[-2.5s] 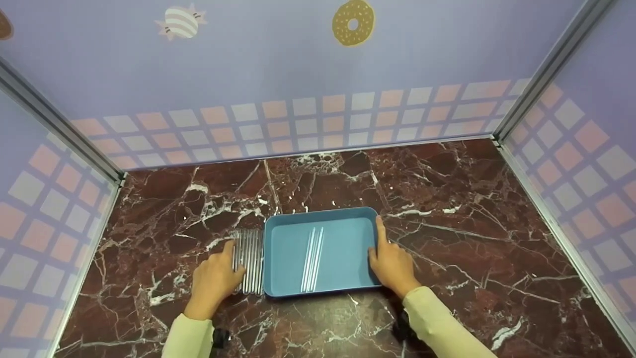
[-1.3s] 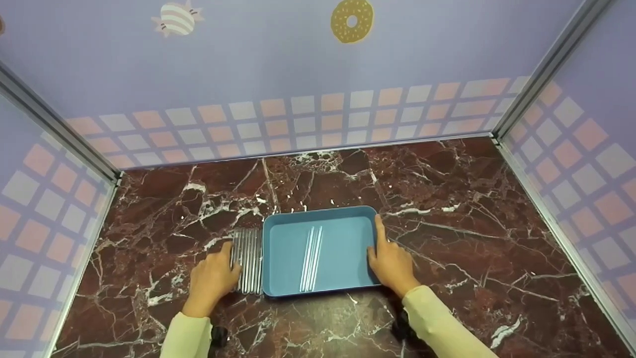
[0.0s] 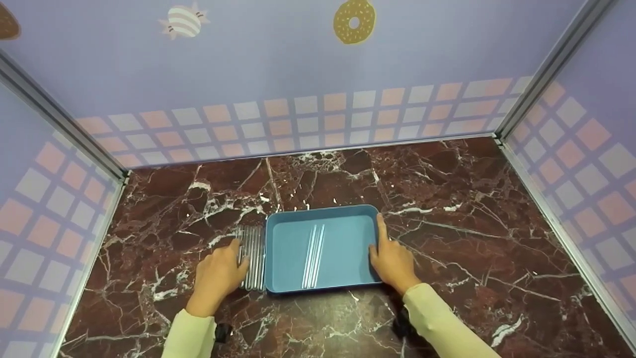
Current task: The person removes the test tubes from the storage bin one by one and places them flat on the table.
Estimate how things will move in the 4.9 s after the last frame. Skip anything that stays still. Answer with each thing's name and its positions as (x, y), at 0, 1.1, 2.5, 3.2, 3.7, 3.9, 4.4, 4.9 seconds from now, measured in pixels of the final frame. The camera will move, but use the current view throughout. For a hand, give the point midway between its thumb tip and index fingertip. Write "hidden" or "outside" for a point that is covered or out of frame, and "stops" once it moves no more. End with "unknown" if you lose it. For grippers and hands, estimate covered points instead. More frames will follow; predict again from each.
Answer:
left hand: (242, 246) (259, 241) (284, 240) (295, 242) (301, 245) (302, 247) (306, 248) (307, 249)

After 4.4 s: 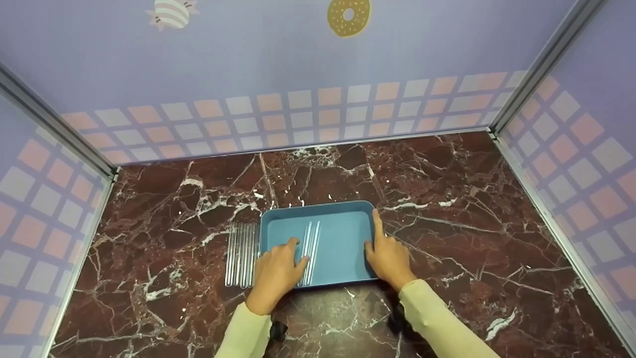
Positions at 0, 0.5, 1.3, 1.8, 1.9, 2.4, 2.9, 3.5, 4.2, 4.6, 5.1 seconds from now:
clear test tube: (314, 253) (314, 253) (314, 253) (311, 252) (309, 251) (304, 250) (304, 250) (302, 250) (300, 251) stops

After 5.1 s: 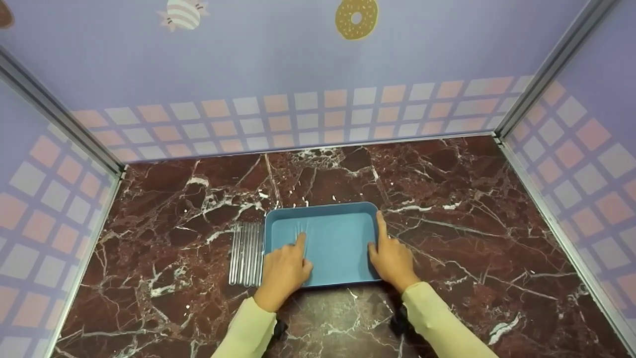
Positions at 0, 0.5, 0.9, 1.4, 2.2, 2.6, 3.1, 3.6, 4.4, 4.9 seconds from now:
clear test tube: (300, 250) (297, 249) (295, 249) (293, 249) (289, 247) (288, 247) (285, 246) (280, 246) (276, 246) (272, 246)
left hand: (300, 243) (296, 243) (293, 242) (291, 242) (286, 241) (285, 240) (280, 238) (276, 239) (273, 239) (269, 239)

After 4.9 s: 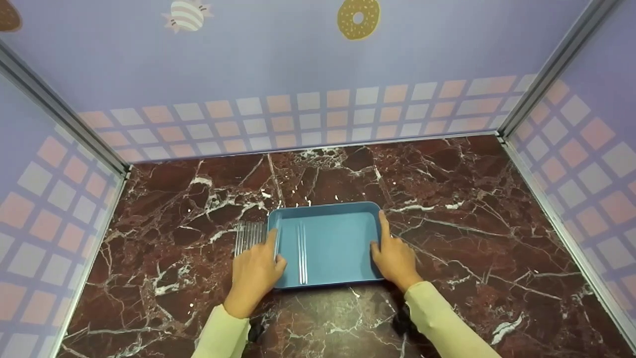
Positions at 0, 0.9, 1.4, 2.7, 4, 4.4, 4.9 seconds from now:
clear test tube: (274, 245) (267, 246) (262, 247) (250, 250) (241, 252) stops
left hand: (272, 238) (264, 239) (259, 240) (247, 241) (239, 243) stops

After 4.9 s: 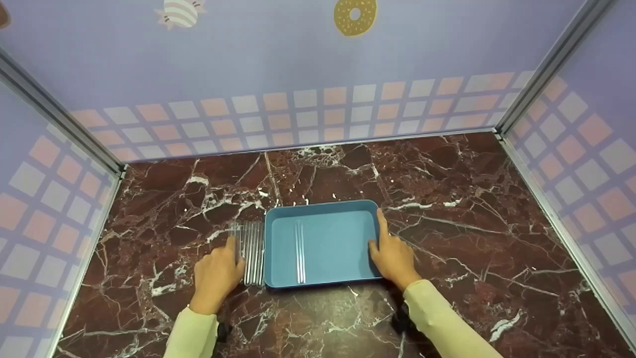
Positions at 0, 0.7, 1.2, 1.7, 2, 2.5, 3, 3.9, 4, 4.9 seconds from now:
left hand: (233, 245) (233, 245) (235, 244) (239, 243) (242, 241) (245, 240) (248, 240) (253, 241) stops

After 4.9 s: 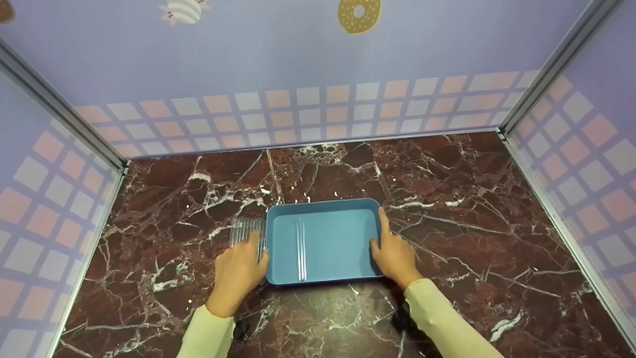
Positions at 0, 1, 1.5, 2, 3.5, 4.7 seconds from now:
left hand: (260, 237) (267, 237) (270, 238) (274, 238) (285, 240) (292, 242)

